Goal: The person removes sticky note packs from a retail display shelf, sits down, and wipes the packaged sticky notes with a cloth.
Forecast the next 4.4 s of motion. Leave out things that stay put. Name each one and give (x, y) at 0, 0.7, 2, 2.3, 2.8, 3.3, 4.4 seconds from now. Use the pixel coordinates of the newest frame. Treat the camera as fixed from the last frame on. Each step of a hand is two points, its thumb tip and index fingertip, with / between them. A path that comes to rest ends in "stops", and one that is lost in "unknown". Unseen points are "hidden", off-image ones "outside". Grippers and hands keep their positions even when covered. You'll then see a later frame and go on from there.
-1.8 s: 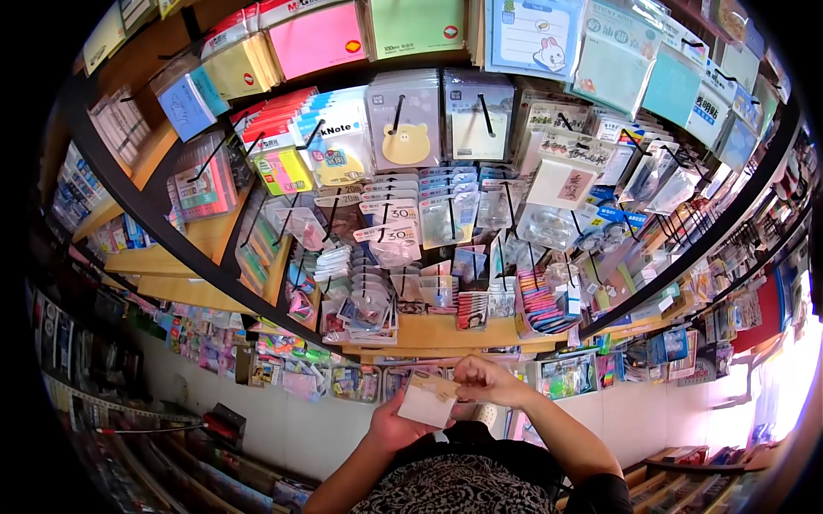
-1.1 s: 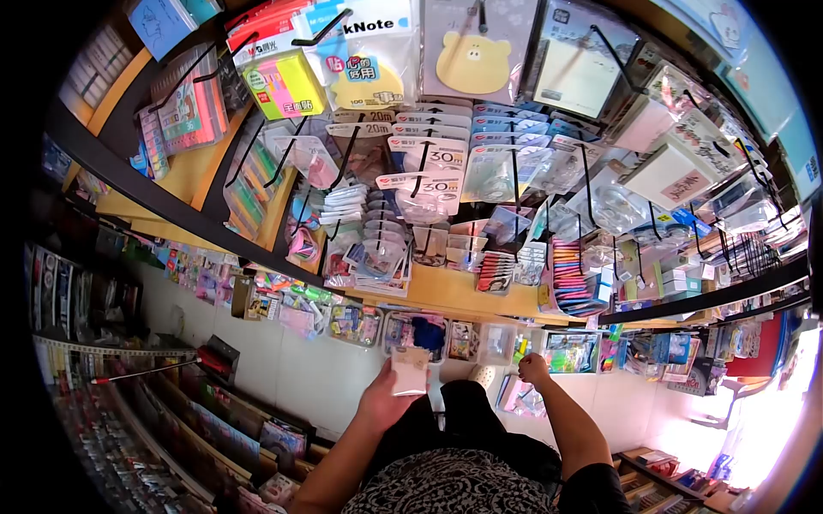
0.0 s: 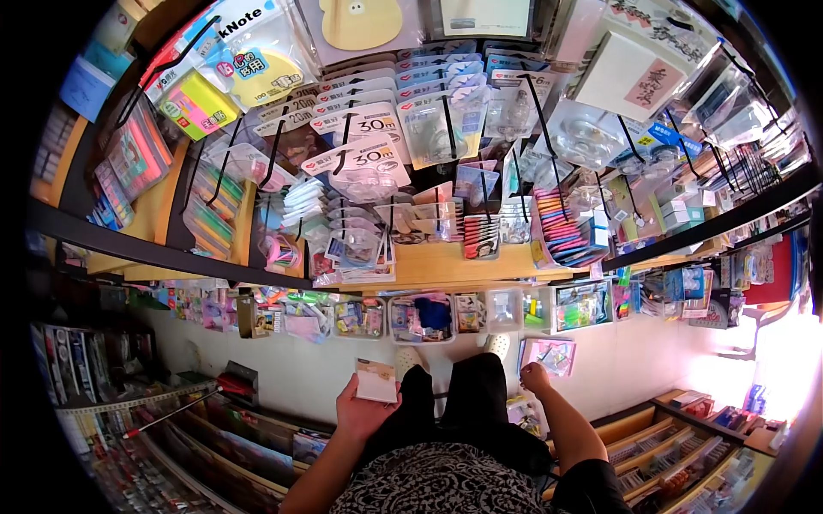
beige and white sticky note pack: (375, 382) (366, 369) (371, 353) (364, 357) (337, 373) (325, 383) (323, 437)
blue cloth: (433, 315) (433, 315) (406, 331) (356, 346) (350, 318) (362, 380) (419, 331)
left hand: (353, 375)/(378, 370) (345, 365)/(372, 358) (358, 358)/(369, 343) (343, 363)/(351, 347) (308, 363)/(334, 345) (266, 392)/(307, 342) (280, 450)/(296, 379)
right hand: (522, 372)/(522, 374) (440, 343)/(443, 344) (407, 328)/(410, 324) (344, 377)/(335, 361) (330, 355)/(330, 342) (337, 434)/(329, 426) (391, 320)/(401, 299)

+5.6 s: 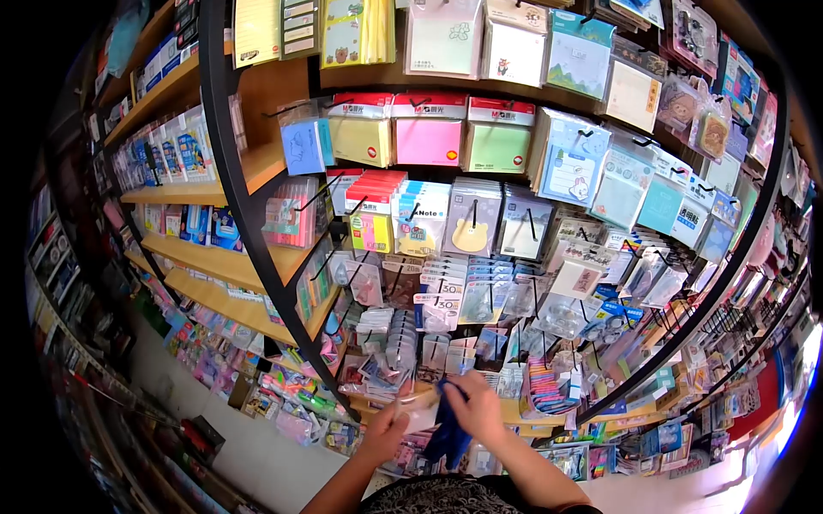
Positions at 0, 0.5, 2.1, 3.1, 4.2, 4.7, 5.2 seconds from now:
beige and white sticky note pack: (419, 410) (417, 406) (437, 395) (475, 410) hidden hidden (692, 164)
blue cloth: (449, 424) (438, 420) (450, 375) hidden hidden hidden hidden
left hand: (406, 415)/(404, 386) (417, 394)/(426, 376) (440, 401)/(452, 384) (457, 402)/(480, 409) unknown
right hand: (448, 389)/(451, 384) (435, 397)/(436, 390) (452, 373)/(459, 368) (480, 419)/(498, 400) unknown

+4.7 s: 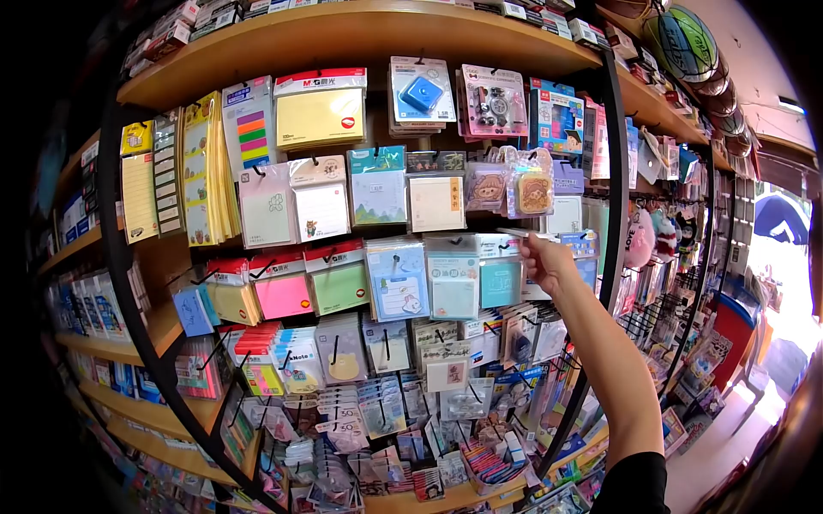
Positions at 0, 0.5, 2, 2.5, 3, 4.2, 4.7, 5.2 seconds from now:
blue cloth: hidden hidden hidden hidden hidden (317, 364) (328, 354) (335, 348)
green sticky note pack with red header: (338, 279) (338, 279) hidden (314, 302) hidden outside outside outside
stack of green sticky note packs with red headers: (338, 279) (338, 279) hidden (318, 299) hidden outside outside outside

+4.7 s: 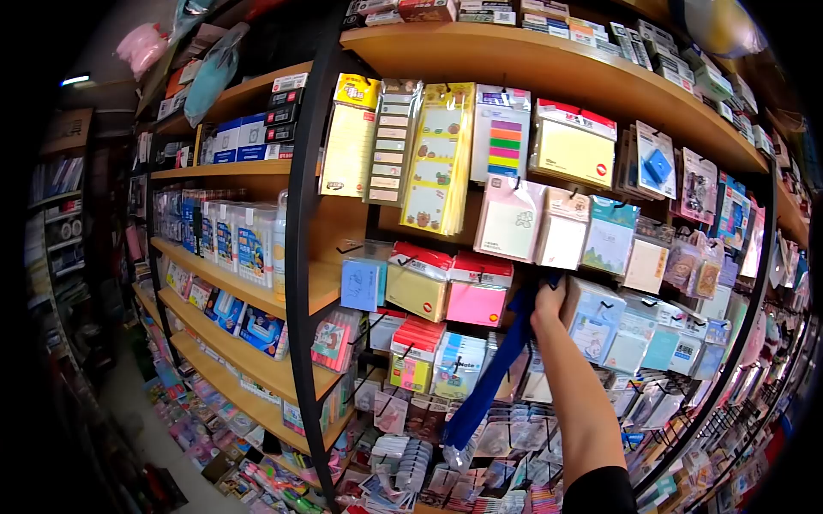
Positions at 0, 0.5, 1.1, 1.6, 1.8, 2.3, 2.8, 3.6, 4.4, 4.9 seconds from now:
blue cloth: (511, 372) (501, 366) (509, 365) (511, 369) (519, 359) (548, 382) (551, 393) (551, 412) (572, 468) outside
green sticky note pack with red header: outside (358, 513) (325, 490) (321, 484) (326, 488) (327, 511) (338, 499) outside outside (358, 511)
stack of green sticky note packs with red headers: outside (363, 511) (327, 487) (321, 482) (329, 486) (330, 509) (340, 497) (345, 513) (354, 512) (360, 509)

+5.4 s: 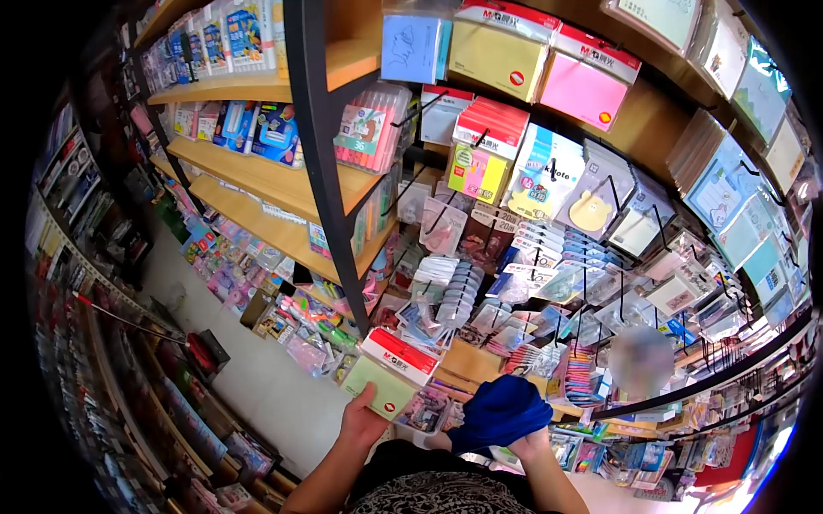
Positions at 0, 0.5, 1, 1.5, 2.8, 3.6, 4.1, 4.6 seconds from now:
blue cloth: (503, 412) (457, 401) (438, 428) (460, 432) (450, 450) (460, 436) (450, 442) (465, 440)
green sticky note pack with red header: (388, 375) (403, 381) (424, 408) (446, 409) (434, 421) (463, 418) (450, 422) (430, 407)
stack of green sticky note packs with red headers: (391, 373) (406, 320) (413, 375) (439, 393) (427, 445) (462, 432) (452, 436) (441, 423)
left hand: (371, 385)/(383, 371) (389, 383)/(399, 379) (417, 411)/(420, 408) (440, 415)/(440, 414) (430, 423)/(431, 414) (455, 426)/(454, 413) (444, 428)/(440, 422) (429, 413)/(422, 407)
right hand: (529, 390)/(503, 385) (446, 403)/(446, 397) (431, 412)/(425, 412) (460, 422)/(454, 423) (459, 442)/(451, 438) (467, 429)/(466, 427) (455, 436)/(454, 434) (478, 432)/(476, 429)

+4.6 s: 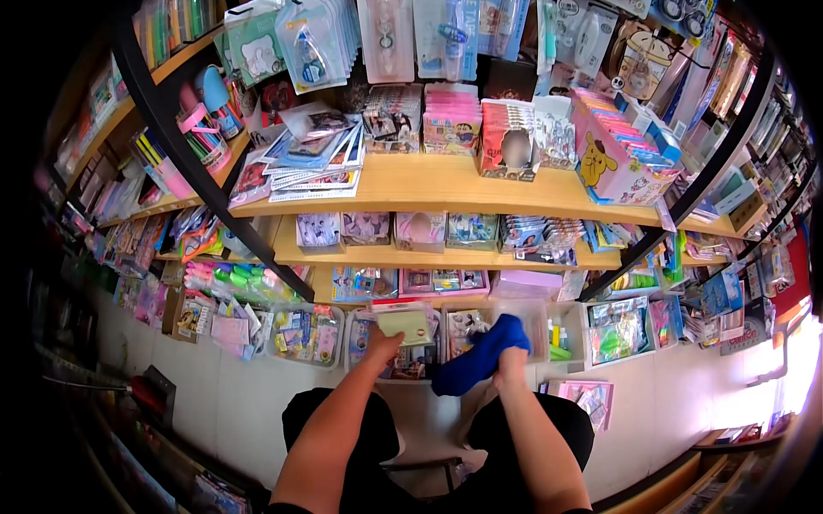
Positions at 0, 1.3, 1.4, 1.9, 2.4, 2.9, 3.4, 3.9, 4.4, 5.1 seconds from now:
blue cloth: (486, 353) (475, 337) (475, 334) (475, 331) (413, 344) (410, 343) (455, 337) (497, 326) (470, 338) (459, 338)
green sticky note pack with red header: (403, 325) (394, 349) (396, 348) (429, 313) (429, 330) (428, 347) (428, 364) (427, 355) (434, 364) (422, 357)
stack of green sticky note packs with red headers: (403, 321) (394, 334) (393, 342) stops
left hand: (404, 337)/(389, 332) (395, 366)/(370, 361) (400, 361)/(392, 355) (426, 337)/(425, 309) (370, 321)/(418, 322) (362, 328)/(412, 330) (440, 385)/(443, 358) (418, 366)/(426, 344) (424, 376)/(434, 353) (427, 373)/(434, 348)
right hand: (505, 326)/(497, 323) (484, 323)/(478, 322) (482, 318)/(475, 317) (458, 323)/(461, 312) (387, 372)/(385, 344) (388, 348)/(394, 327) (446, 310)/(450, 308) (467, 319)/(471, 303) (471, 314)/(456, 316) (453, 330)/(458, 317)

